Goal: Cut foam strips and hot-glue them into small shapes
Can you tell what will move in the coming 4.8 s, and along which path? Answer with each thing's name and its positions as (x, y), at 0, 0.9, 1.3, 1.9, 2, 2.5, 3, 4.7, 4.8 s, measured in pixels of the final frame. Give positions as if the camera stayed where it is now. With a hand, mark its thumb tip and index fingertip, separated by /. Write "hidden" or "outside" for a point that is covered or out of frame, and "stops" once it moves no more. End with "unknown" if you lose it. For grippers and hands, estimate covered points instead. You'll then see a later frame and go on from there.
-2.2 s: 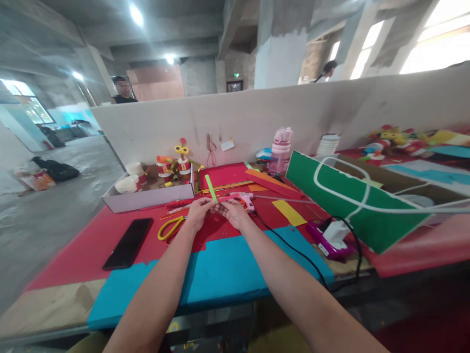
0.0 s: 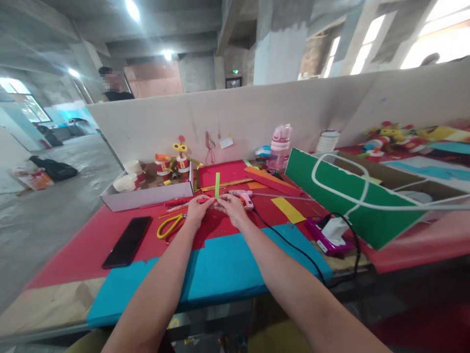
left hand: (215, 199)/(212, 201) (217, 202)/(215, 200) (215, 201)/(215, 200) (214, 199)/(214, 199) (212, 198)/(212, 199) (212, 197)/(211, 198) (204, 194)/(204, 197) unknown
right hand: (215, 198)/(219, 198) (214, 200)/(218, 201) (213, 200)/(216, 202) (214, 197)/(216, 198) (213, 197)/(216, 198) (214, 197)/(215, 196) (213, 196)/(216, 201) (184, 244)/(189, 201) (189, 242)/(195, 202)

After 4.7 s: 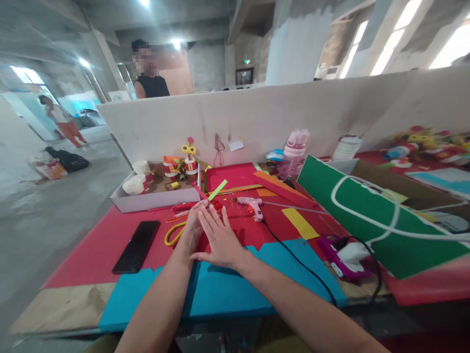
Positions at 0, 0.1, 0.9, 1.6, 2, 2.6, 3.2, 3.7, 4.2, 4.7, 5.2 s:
joined green and red foam strips: hidden hidden (211, 194) (233, 206) (248, 201) (245, 203) (241, 204) (232, 202) (234, 206) (226, 212) (221, 217)
right hand: (192, 259)/(198, 214) (197, 256)/(204, 213) (201, 245)/(211, 208) (226, 209)/(223, 208) (239, 201)/(237, 202) (236, 203)/(236, 206) (232, 205)/(233, 206) (229, 208)/(230, 208) (229, 208)/(231, 209) (228, 208)/(228, 208) (229, 208)/(226, 207)

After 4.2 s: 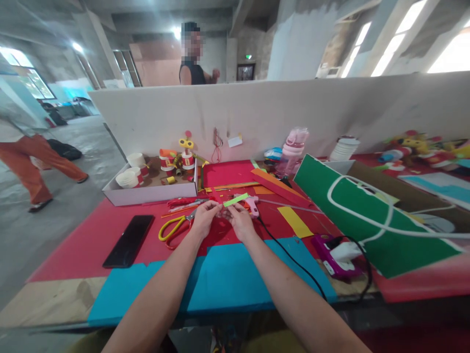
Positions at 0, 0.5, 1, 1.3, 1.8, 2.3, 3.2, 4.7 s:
joined green and red foam strips: (231, 202) (222, 208) (218, 213) (222, 207) (216, 206) (213, 207) (221, 199) (221, 200)

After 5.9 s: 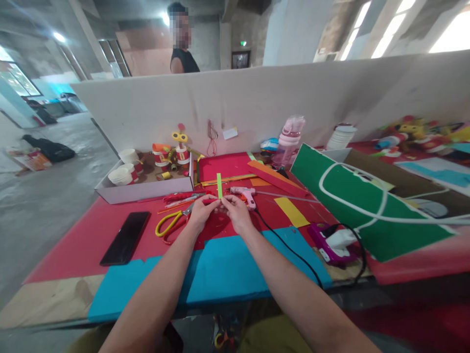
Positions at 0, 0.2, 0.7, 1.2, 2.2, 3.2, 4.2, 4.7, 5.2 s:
joined green and red foam strips: (220, 191) (219, 190) (220, 191) (230, 194) (226, 196) (214, 203) (212, 200) (208, 199) (208, 198)

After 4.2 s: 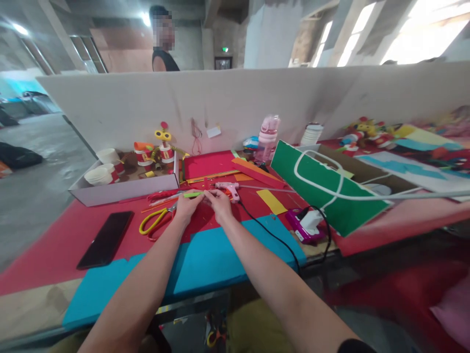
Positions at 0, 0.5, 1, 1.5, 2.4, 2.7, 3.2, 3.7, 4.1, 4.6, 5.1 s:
joined green and red foam strips: (197, 194) (193, 194) (193, 193) (200, 188) (199, 195) (200, 196) (204, 194) (202, 194) (198, 187) (204, 178) (197, 183)
left hand: (205, 195)/(204, 193) (202, 193)/(201, 193) (200, 193)/(200, 193) (191, 184)/(191, 185) (199, 192)/(197, 194) (198, 193)/(199, 194) (201, 195)/(206, 191) (197, 196)/(206, 190) (187, 188)/(188, 182) (204, 196)/(200, 195) (201, 191)/(198, 192)
right hand: (204, 190)/(207, 192) (203, 189)/(203, 191) (201, 190)/(203, 192) (208, 184)/(212, 186) (199, 192)/(201, 192) (200, 191)/(202, 192) (203, 189)/(205, 189) (203, 190)/(205, 189) (206, 188)/(208, 184) (207, 186)/(211, 183) (201, 192)/(205, 188)

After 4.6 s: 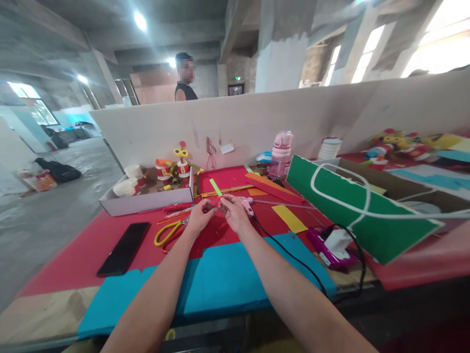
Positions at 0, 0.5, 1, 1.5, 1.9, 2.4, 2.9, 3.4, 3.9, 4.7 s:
left hand: (218, 209)/(213, 208) (214, 204)/(212, 205) (213, 204)/(211, 208) (214, 205)/(211, 209) (213, 204)/(211, 209) (209, 202)/(208, 207) (214, 206)/(213, 203) stops
right hand: (221, 199)/(224, 197) (215, 205)/(218, 201) (215, 203)/(217, 203) (213, 204)/(215, 203) (214, 203)/(216, 204) (216, 201)/(219, 201) (214, 204)/(216, 203) (212, 207)/(215, 206) (213, 205)/(215, 205) (217, 202)/(220, 204)

